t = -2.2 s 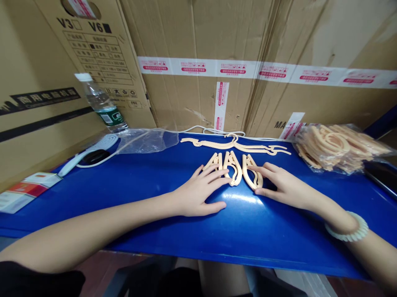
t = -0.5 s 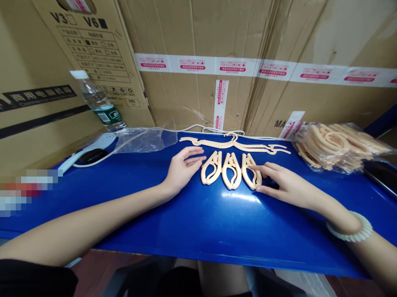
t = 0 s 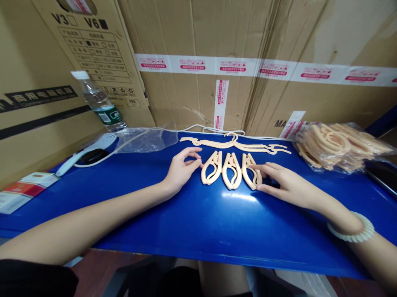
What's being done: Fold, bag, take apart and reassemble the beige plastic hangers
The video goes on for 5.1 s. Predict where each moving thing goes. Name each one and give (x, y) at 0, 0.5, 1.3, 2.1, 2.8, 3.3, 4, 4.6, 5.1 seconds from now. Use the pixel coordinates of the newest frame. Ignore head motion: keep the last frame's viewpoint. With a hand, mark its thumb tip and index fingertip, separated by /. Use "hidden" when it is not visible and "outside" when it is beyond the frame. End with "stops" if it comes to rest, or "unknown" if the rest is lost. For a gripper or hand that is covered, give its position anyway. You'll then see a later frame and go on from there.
beige folding plastic hanger: (234, 145) (234, 145) (234, 145) (234, 145) (234, 145) (234, 145) (234, 144) (244, 139) (257, 126)
left hand: (202, 160)/(201, 150) (202, 162)/(202, 155) (201, 168)/(203, 161) (204, 169)/(205, 163) (202, 165)/(203, 160) (203, 161)/(204, 168) (202, 162)/(203, 171) (205, 162)/(204, 168) (201, 156)/(197, 143)
right hand: (256, 185)/(248, 168) (256, 184)/(249, 168) (257, 183)/(250, 167) (257, 182)/(250, 166) (261, 176)/(255, 156) (264, 164)/(263, 145) (265, 161)/(262, 148) (272, 156)/(274, 157) (287, 152)/(285, 147)

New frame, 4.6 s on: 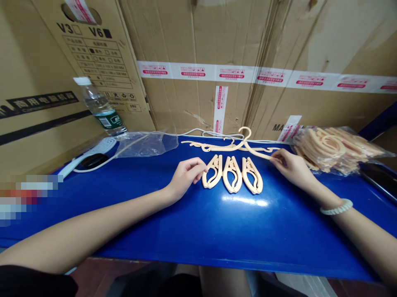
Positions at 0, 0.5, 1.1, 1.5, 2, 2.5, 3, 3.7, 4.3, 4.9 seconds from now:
beige folding plastic hanger: (244, 144) (257, 131) (234, 150) (234, 153) (235, 154) (234, 154) (234, 180) (231, 177) (235, 175) (235, 175)
left hand: (206, 166)/(205, 172) (202, 160)/(197, 148) (211, 167)/(212, 161) (208, 164)/(210, 159) (208, 163)/(209, 158) (209, 164)/(206, 155) (214, 168)/(207, 157) (219, 176)/(215, 173) (221, 186)/(226, 171) (223, 189)/(227, 170)
right hand: (271, 159)/(273, 160) (285, 155)/(283, 150) (271, 167)/(264, 164) (280, 165)/(268, 162) (279, 166)/(267, 162) (271, 164)/(266, 156) (263, 169)/(269, 161) (251, 196)/(238, 176) (251, 193)/(240, 171) (251, 197)/(239, 175)

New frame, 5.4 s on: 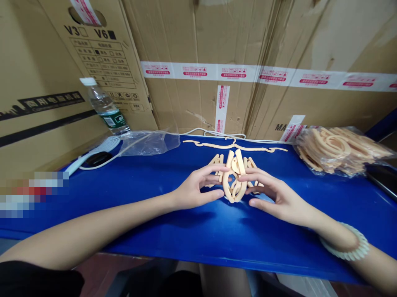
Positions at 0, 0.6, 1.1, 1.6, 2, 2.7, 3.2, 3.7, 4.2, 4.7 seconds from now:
beige folding plastic hanger: (233, 174) (233, 174) (233, 174) (233, 174) (233, 174) (233, 174) (234, 174) (229, 173) (226, 169) (226, 169)
beige folding plastic hanger: (252, 169) (252, 169) (252, 169) (252, 169) (252, 169) (252, 169) (252, 169) (247, 172) (244, 170) (244, 170)
beige folding plastic hanger: (234, 177) (235, 176) (236, 176) (239, 179) (245, 185) (275, 181) (273, 180) (266, 178) (264, 176) (263, 174)
left hand: (225, 195)/(230, 170) (222, 196)/(231, 167) (221, 194)/(232, 168) (220, 204)/(231, 194) (220, 214)/(232, 206) (218, 216)/(232, 210) (226, 221)/(238, 190) (227, 216)/(231, 182) (225, 208)/(228, 175) (223, 207)/(231, 179)
right hand: (249, 201)/(238, 180) (250, 199)/(238, 177) (251, 198)/(237, 178) (252, 199)/(238, 180) (256, 197)/(240, 177) (281, 191)/(266, 174) (277, 201)/(263, 172) (269, 197)/(258, 168) (265, 194)/(257, 167) (257, 199)/(249, 168)

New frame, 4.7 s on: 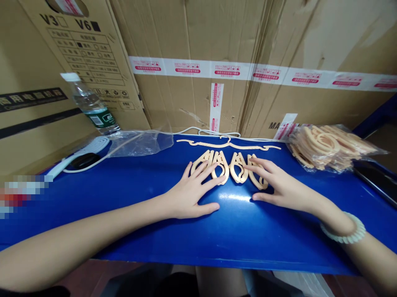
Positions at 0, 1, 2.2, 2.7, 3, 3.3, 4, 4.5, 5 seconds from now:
beige folding plastic hanger: (230, 144) (230, 144) (230, 144) (230, 144) (230, 144) (234, 146) (241, 144) (246, 137) (227, 148)
left hand: (218, 207)/(226, 178) (219, 207)/(226, 178) (191, 153)/(192, 154) (194, 156)/(196, 158) (195, 157)/(196, 157) (195, 157)/(196, 157) (194, 157)/(195, 157) (195, 154)/(190, 143) (206, 167)/(213, 157)
right hand: (252, 197)/(243, 167) (265, 189)/(252, 167) (263, 156)/(257, 144) (260, 159)/(256, 147) (260, 157)/(254, 148) (264, 155)/(257, 150) (269, 154)/(268, 155) (278, 154)/(281, 153) (265, 165)/(258, 161)

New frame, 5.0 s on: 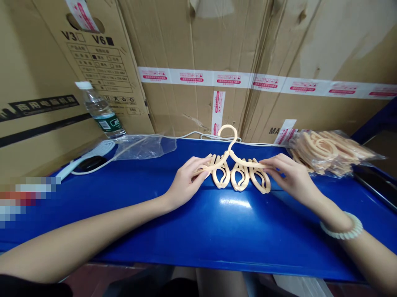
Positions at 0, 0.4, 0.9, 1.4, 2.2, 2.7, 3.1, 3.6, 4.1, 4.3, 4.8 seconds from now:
beige folding plastic hanger: (229, 152) (231, 152) (225, 148) (231, 178) (226, 183) (230, 179) (230, 176) (231, 179) (242, 179) (272, 168) (279, 179)
left hand: (208, 171)/(215, 161) (208, 170)/(209, 161) (205, 167)/(208, 161) (209, 170)/(203, 158) (215, 178)/(210, 173) (217, 186)/(220, 176) (220, 193)/(227, 174) (222, 202)/(230, 175) (220, 208)/(234, 180) (220, 207)/(233, 183) (219, 205)/(232, 187)
right hand: (265, 168)/(259, 165) (278, 167)/(264, 162) (268, 164)/(263, 151) (266, 163)/(263, 159) (246, 194)/(233, 182) (246, 194)/(235, 175) (248, 196)/(236, 175) (248, 199)/(235, 180) (258, 191)/(244, 173) (277, 168)/(267, 161) (288, 195)/(272, 173)

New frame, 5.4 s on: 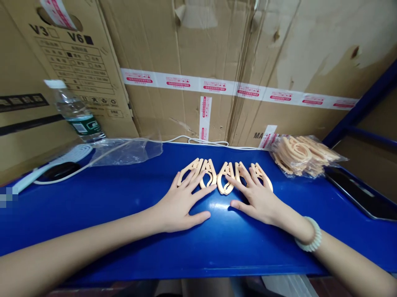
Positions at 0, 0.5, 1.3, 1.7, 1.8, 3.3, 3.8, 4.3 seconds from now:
beige folding plastic hanger: (189, 171) (187, 171) (186, 151) stops
beige folding plastic hanger: (208, 175) (206, 174) (200, 153) stops
beige folding plastic hanger: (225, 178) (223, 178) (214, 156) stops
beige folding plastic hanger: (243, 175) (241, 175) (229, 155) stops
beige folding plastic hanger: (262, 177) (262, 179) (245, 160) (240, 159) stops
empty clear plastic bag: (127, 153) (127, 153) (127, 153) (119, 151) (121, 152) (228, 203) stops
left hand: (208, 214)/(216, 186) (208, 212)/(215, 183) (201, 167)/(204, 154) (162, 152)/(165, 141) (160, 153)/(164, 141) (208, 238)/(204, 241) (201, 249)/(223, 222) (201, 253)/(225, 226)
right hand: (228, 202)/(226, 175) (223, 202)/(224, 174) (212, 169)/(217, 153) (217, 188)/(217, 168) (217, 187)/(217, 168) (231, 172)/(224, 161) (234, 163)/(240, 176) (233, 161)/(237, 166)

